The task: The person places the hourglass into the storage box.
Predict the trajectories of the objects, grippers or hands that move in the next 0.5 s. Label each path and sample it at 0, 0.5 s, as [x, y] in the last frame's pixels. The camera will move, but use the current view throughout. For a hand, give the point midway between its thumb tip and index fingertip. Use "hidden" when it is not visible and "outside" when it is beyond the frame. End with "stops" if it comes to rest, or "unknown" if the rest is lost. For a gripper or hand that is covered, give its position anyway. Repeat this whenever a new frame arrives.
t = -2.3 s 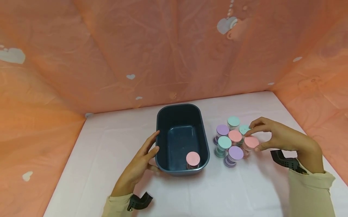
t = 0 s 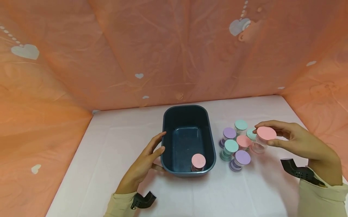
right hand: [261, 135] [268, 132]

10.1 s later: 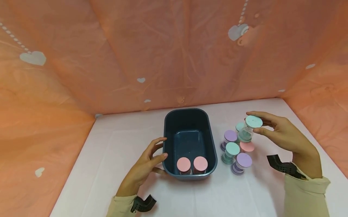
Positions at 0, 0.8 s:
mint green hourglass: [249, 128] [239, 133]
right hand: [249, 122] [237, 128]

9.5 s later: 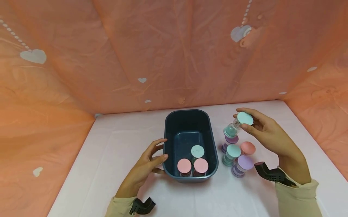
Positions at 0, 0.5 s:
mint green hourglass: [238, 125] [216, 125]
right hand: [237, 119] [214, 122]

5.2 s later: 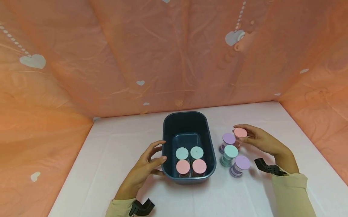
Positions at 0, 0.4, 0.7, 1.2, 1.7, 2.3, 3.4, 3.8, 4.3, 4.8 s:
pink hourglass: [238, 137] [239, 133] [243, 127] [244, 122] [238, 123] [226, 128] [203, 124] [195, 128] [192, 134] [190, 140]
right hand: [235, 134] [236, 128] [242, 122] [246, 118] [241, 119] [228, 124] [198, 114] [189, 119] [186, 134] [186, 138]

